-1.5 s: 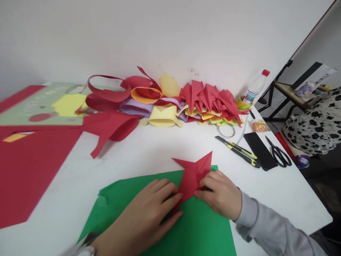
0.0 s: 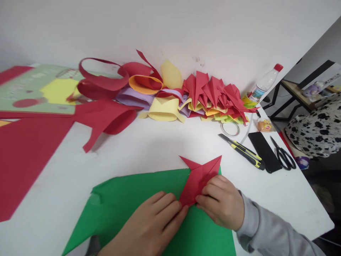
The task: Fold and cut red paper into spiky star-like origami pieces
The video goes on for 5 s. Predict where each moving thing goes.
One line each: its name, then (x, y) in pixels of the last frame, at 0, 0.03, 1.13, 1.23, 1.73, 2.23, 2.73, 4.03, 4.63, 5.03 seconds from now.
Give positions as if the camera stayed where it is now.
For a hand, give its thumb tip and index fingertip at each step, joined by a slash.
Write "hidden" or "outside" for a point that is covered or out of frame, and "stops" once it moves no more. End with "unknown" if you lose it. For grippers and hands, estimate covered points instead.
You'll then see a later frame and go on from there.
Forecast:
red origami paper star: (197, 181) (197, 181) (200, 174) (200, 175) (198, 183) (197, 184) (195, 186) (187, 185) (185, 182) (183, 183)
left hand: (180, 216)/(190, 214) (180, 216)/(190, 212) (176, 202)/(190, 195) (173, 195)/(188, 191) (189, 212)/(199, 208) (187, 200)/(193, 206) (196, 216)/(193, 222) (189, 226)/(193, 204) (179, 220)/(195, 205) (180, 221)/(197, 209)
right hand: (197, 201)/(196, 202) (196, 201)/(196, 201) (194, 196)/(196, 200) (195, 198)/(198, 202) (203, 202)/(201, 203) (200, 206)/(195, 205) (202, 221)/(202, 218) (205, 202)/(199, 198) (199, 190)/(200, 191) (192, 185)/(197, 188)

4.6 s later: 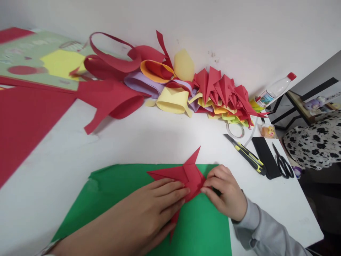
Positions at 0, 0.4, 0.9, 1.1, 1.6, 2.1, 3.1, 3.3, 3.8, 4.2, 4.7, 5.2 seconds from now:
left hand: (182, 217)/(197, 202) (183, 218)/(199, 207) (172, 217)/(194, 207) (171, 219)/(195, 206) (169, 218)/(196, 206) (166, 214)/(196, 205) (159, 215)/(190, 204) (167, 214)/(194, 204) (177, 218)/(190, 204) (181, 221)/(190, 209) (181, 221)/(192, 207) (179, 224)/(186, 210)
right hand: (202, 188)/(202, 189) (196, 182)/(199, 185) (194, 179)/(198, 169) (194, 180)/(197, 169) (195, 181)/(197, 167) (195, 181)/(196, 166) (194, 180)/(195, 167) (194, 181)/(195, 166) (194, 180)/(194, 166) (197, 179)/(197, 162) (199, 183)/(196, 162) (196, 190)/(193, 164)

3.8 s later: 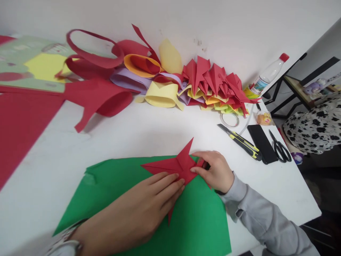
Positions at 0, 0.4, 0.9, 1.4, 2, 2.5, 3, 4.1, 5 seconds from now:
left hand: (174, 204)/(187, 191) (177, 207)/(187, 196) (177, 206)/(189, 194) (176, 210)/(183, 197) (174, 215)/(187, 200) (169, 225)/(183, 210) (161, 198)/(180, 202) (184, 197)/(189, 187) (181, 198)/(185, 196)
right hand: (190, 169)/(189, 157) (192, 169)/(191, 153) (194, 173)/(191, 152) (192, 179)/(188, 155) (195, 176)/(186, 157) (198, 173)/(188, 156) (200, 172)/(189, 155) (187, 181)/(187, 157) (200, 172)/(189, 157)

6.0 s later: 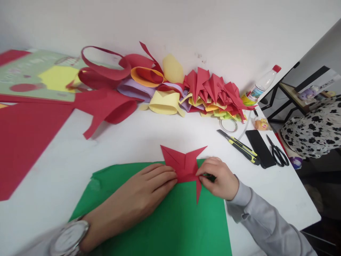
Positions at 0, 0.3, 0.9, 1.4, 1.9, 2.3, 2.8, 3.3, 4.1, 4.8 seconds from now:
left hand: (170, 186)/(179, 184) (172, 189)/(180, 187) (177, 195)/(184, 187) (174, 198)/(183, 190) (171, 197)/(183, 189) (177, 189)/(180, 184) (176, 196)/(182, 191) (178, 193)/(181, 192) (177, 199)/(184, 191) (178, 201)/(183, 190)
right hand: (201, 176)/(196, 179) (201, 186)/(196, 192) (196, 182)/(193, 180) (192, 172)/(192, 160) (191, 173)/(192, 160) (185, 182)/(183, 184) (183, 182)/(181, 184) (181, 181)/(185, 183) (182, 180)/(186, 182) (197, 179)/(197, 175)

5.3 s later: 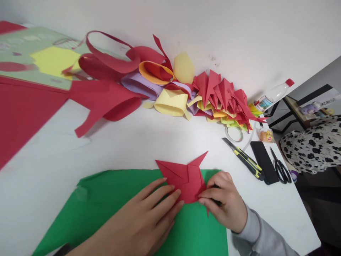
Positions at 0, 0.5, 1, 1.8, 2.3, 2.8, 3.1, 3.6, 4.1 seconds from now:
left hand: (181, 219)/(185, 207) (178, 221)/(182, 211) (184, 225)/(191, 205) (184, 227)/(191, 207) (181, 231)/(186, 208) (175, 229)/(181, 208) (173, 233)/(178, 214) (172, 233)/(182, 210) (171, 234)/(182, 209)
right hand: (200, 198)/(198, 200) (202, 190)/(202, 198) stops

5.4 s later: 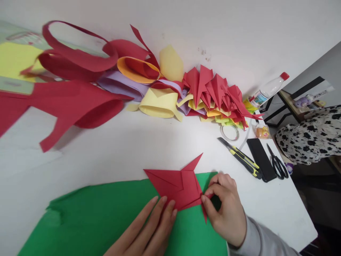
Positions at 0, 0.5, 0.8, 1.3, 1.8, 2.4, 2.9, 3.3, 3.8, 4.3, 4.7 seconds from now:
right hand: (206, 194)/(206, 201) (206, 194)/(207, 201) (206, 197)/(198, 201) (194, 215)/(194, 222) (198, 214)/(193, 216) (181, 206)/(194, 213) (180, 203)/(195, 209) (180, 203)/(187, 202) (182, 203)/(187, 207) stops

